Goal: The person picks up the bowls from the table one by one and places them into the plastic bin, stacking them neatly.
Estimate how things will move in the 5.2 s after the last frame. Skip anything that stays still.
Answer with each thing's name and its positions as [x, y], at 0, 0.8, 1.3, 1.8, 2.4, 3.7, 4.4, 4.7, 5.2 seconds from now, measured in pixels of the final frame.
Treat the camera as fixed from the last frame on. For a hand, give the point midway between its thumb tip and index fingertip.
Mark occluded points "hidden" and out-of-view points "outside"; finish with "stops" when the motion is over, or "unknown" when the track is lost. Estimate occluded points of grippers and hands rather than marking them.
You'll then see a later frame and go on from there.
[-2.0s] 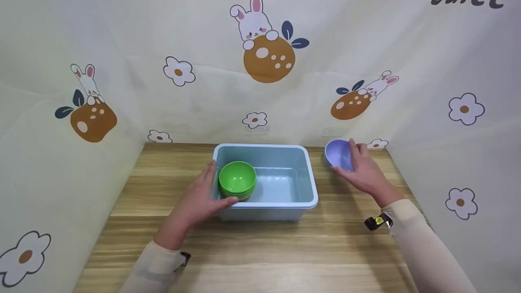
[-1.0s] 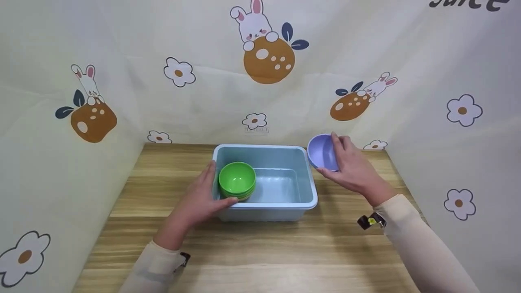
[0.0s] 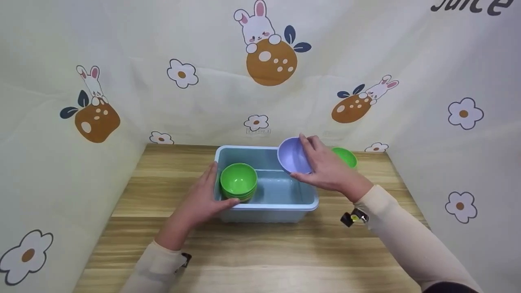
purple plastic bowl: [296, 155] [274, 162] [258, 164] [246, 166] [240, 168] [237, 176] stops
right hand: [291, 156] [269, 163] [254, 165] [242, 167] [236, 169] [232, 178] [233, 173] [245, 161] [285, 155]

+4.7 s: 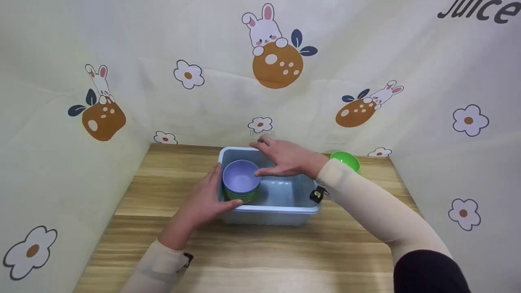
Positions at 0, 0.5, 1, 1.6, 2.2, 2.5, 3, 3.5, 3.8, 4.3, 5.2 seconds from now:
right hand: [248, 162] [289, 157] [320, 164] [340, 172] [344, 172] [348, 169] [344, 163] [341, 162] stops

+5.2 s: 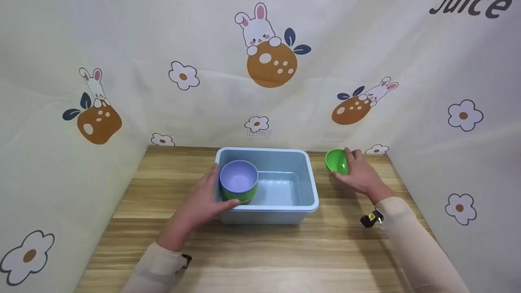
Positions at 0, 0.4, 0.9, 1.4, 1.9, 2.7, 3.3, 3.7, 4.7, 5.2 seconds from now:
green plastic bowl: [339, 162] [338, 160] [334, 158] [328, 156] [315, 155] [289, 155] [275, 158] [264, 160] [244, 164] [240, 167]
right hand: [336, 163] [333, 160] [329, 157] [321, 155] [310, 155] [282, 155] [268, 159] [258, 162] [238, 167] [233, 169]

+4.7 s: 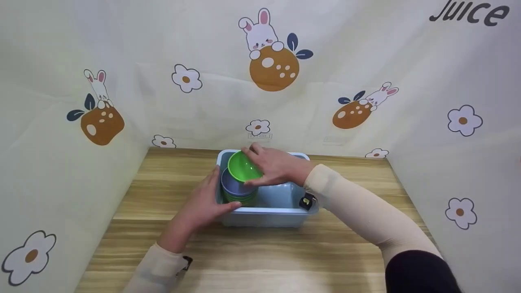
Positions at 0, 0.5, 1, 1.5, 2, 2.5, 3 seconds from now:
green plastic bowl: [245, 167] [241, 169] [240, 172] [238, 174] stops
right hand: [239, 169] [235, 171] [233, 174] [231, 176] [232, 180] [232, 180] [244, 168]

